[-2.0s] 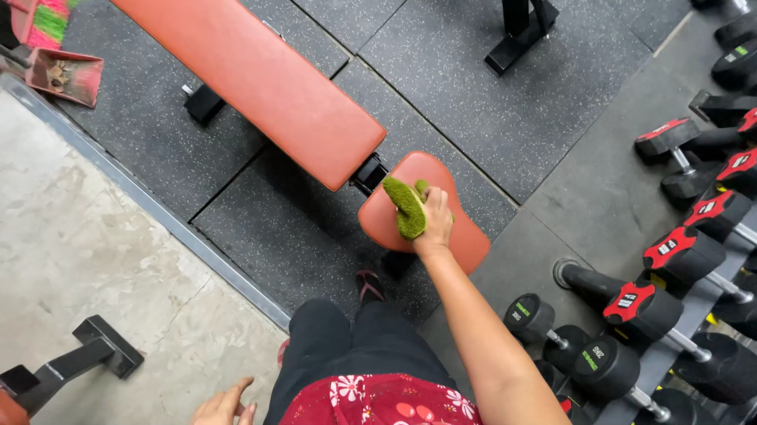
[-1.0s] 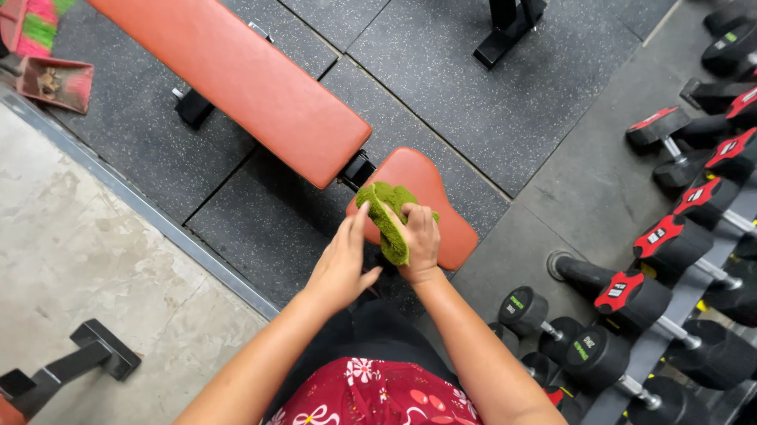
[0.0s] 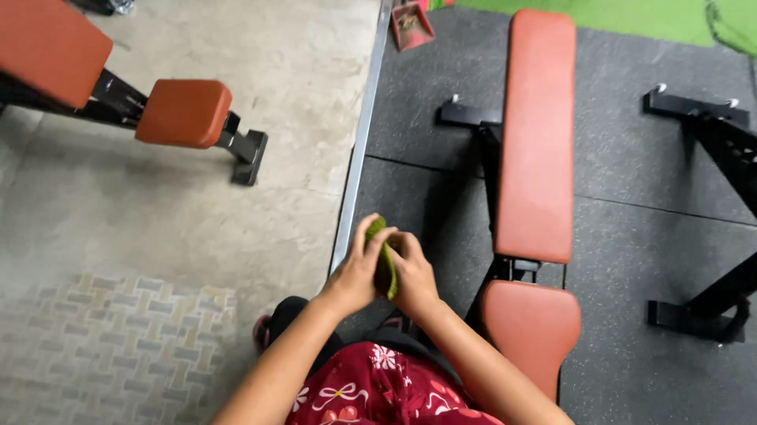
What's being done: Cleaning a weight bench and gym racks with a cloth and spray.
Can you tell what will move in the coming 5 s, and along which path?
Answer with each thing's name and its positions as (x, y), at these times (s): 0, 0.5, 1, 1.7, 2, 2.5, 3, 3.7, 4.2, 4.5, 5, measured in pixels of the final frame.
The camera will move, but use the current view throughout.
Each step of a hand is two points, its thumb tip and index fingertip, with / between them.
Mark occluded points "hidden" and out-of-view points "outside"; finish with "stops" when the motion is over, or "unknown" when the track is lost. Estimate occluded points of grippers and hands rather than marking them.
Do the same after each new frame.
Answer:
green cleaning cloth: (382, 257) (322, 267) (302, 295) (374, 255) (382, 251) (387, 252) (429, 260) (457, 302) (472, 303) (479, 306) (510, 315)
small spray bottle with blue label: (462, 307) (411, 298) (383, 293) (383, 293) (383, 293) (389, 290) (460, 271) (558, 353) (560, 353) (566, 355) (573, 355)
left hand: (385, 279)/(393, 228) (306, 277)/(318, 233) (305, 290)/(299, 273) (373, 265)/(375, 252) (379, 264)/(384, 252) (377, 266)/(388, 255) (414, 276)/(425, 262) (437, 307)/(457, 295) (453, 309)/(473, 298) (465, 310)/(486, 298) (503, 312)/(524, 303)
right hand: (389, 272)/(385, 245) (329, 267)/(323, 250) (313, 291)/(308, 279) (384, 282)/(379, 279) (384, 298)/(378, 312) (386, 285)/(400, 292) (446, 277)/(474, 277) (541, 345)/(576, 351) (542, 341)/(577, 345) (545, 340)/(592, 353) (546, 341)/(605, 353)

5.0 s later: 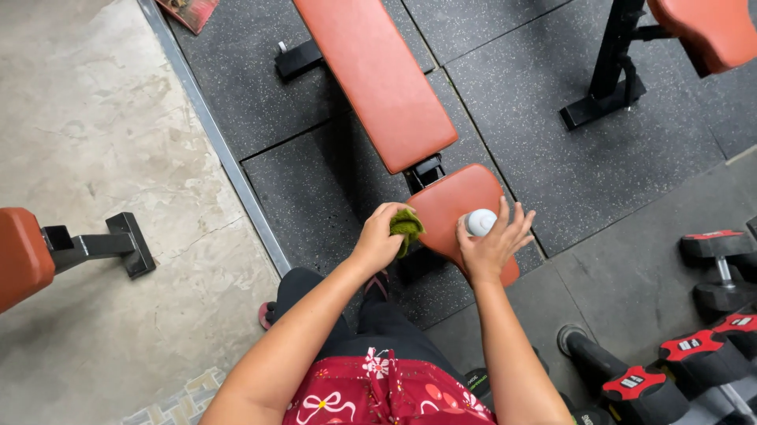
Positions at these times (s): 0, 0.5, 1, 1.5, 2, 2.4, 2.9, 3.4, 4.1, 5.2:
green cleaning cloth: (406, 230) (345, 235) (242, 287) outside outside outside outside outside outside outside
small spray bottle with blue label: (478, 223) (456, 237) hidden hidden hidden hidden hidden hidden hidden hidden
left hand: (399, 232)/(409, 212) (343, 237)/(332, 211) (220, 293)/(237, 282) outside/(81, 422) outside outside outside outside outside outside
right hand: (459, 223)/(505, 199) (355, 234)/(349, 213) (221, 263)/(231, 267) outside/(44, 417) outside outside outside outside outside outside

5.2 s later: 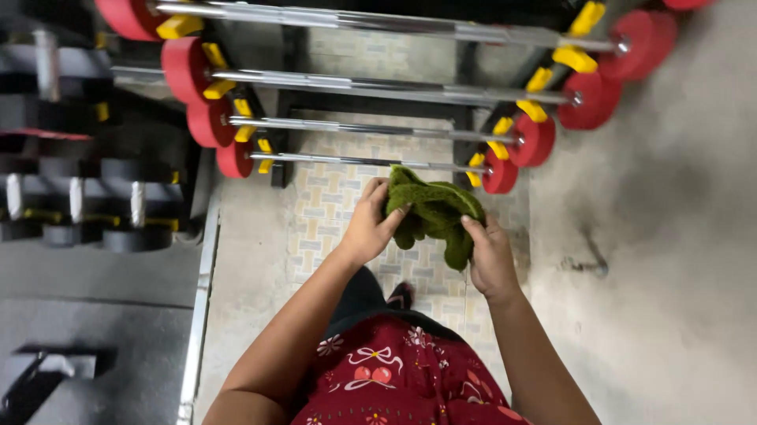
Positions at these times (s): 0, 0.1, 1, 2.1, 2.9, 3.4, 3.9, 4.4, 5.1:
green cleaning cloth: (433, 214) (431, 199) (415, 115) (414, 26) outside outside outside (488, 73) (620, 24)
left hand: (405, 205)/(402, 189) (404, 194)/(399, 173) (393, 106)/(386, 93) (386, 12)/(390, 9) outside outside outside (492, 58)/(465, 42) (565, 19)/outside
right hand: (465, 218)/(459, 206) (463, 200)/(456, 187) (451, 111)/(446, 111) outside outside outside outside (489, 81)/(475, 77) (645, 21)/outside

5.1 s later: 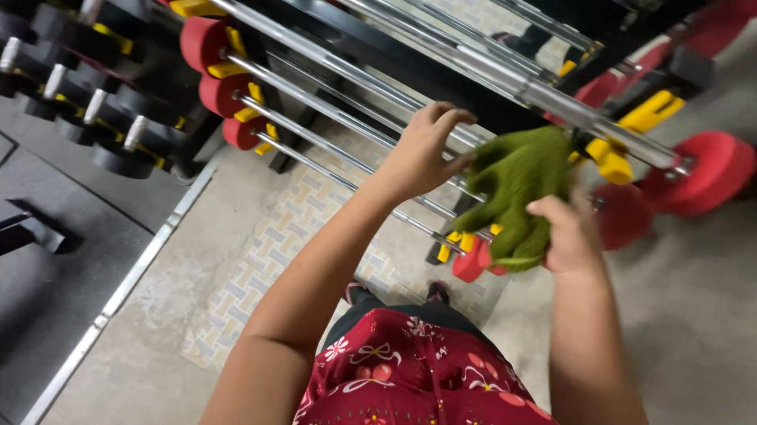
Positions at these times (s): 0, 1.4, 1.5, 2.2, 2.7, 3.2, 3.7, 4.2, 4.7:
green cleaning cloth: (520, 192) (664, 155) (650, 171) (650, 204) (656, 194) (705, 174) (653, 210) (646, 213) (706, 178)
left hand: (469, 161)/(471, 121) (578, 131)/(596, 99) (566, 136)/(597, 99) (632, 175)/(664, 139) (640, 162)/(660, 133) (653, 162)/(679, 127) (658, 157)/(651, 148) (650, 155)/(648, 144) (656, 160)/(659, 148)
right hand: (538, 204)/(542, 154) (669, 180)/(667, 164) (640, 215)/(657, 192) (682, 176)/(723, 144) (696, 126)/(690, 127) (687, 170)/(723, 133) (697, 145)/(706, 133) (695, 140)/(703, 133) (688, 200)/(726, 163)

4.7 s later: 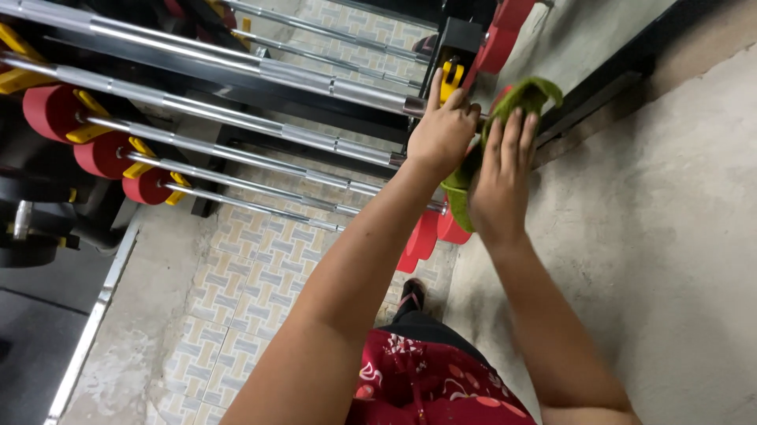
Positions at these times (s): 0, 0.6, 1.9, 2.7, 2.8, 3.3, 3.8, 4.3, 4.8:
green cleaning cloth: (491, 136) (490, 169) (484, 160) (490, 141) (487, 144) (497, 155) (477, 157) (452, 185) (490, 121)
left hand: (467, 127)/(470, 114) (460, 135)/(466, 112) (462, 131)/(469, 112) (463, 129)/(469, 113) (461, 130)/(470, 109) (466, 134)/(475, 112) (460, 135)/(467, 115) (404, 115)/(421, 77) (375, 109)/(375, 84)
right hand: (486, 159)/(499, 119) (483, 102)/(498, 99) (485, 98)/(507, 75) (522, 105)/(525, 73) (501, 124)/(541, 86) (510, 186)/(525, 161) (479, 121)/(488, 103) (461, 211)/(465, 189) (459, 144)/(482, 99)

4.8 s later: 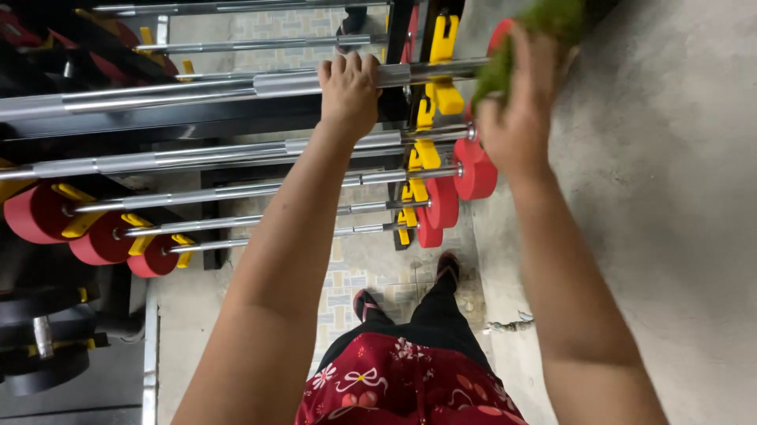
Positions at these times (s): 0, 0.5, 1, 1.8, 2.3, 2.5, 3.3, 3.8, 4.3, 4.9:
green cleaning cloth: (526, 47) (486, 113) (489, 91) (444, 56) (409, 93) (404, 98) (410, 80) outside (411, 5) (431, 76)
left hand: (378, 89)/(371, 64) (379, 88)/(367, 66) (370, 80)/(367, 58) (367, 89)/(369, 60) (368, 90)/(368, 65) (367, 86)/(367, 60) (382, 96)/(367, 55) (409, 77)/(371, 65) (405, 80)/(367, 66) (375, 69)/(375, 57)
right hand: (496, 84)/(514, 28) (467, 75)/(466, 67) (459, 80)/(452, 43) (398, 108)/(419, 25) (404, 77)/(395, 63) (388, 84)/(391, 74) (411, 94)/(382, 50) (430, 40)/outside (403, 11)/(409, 4) (437, 77)/(411, 63)

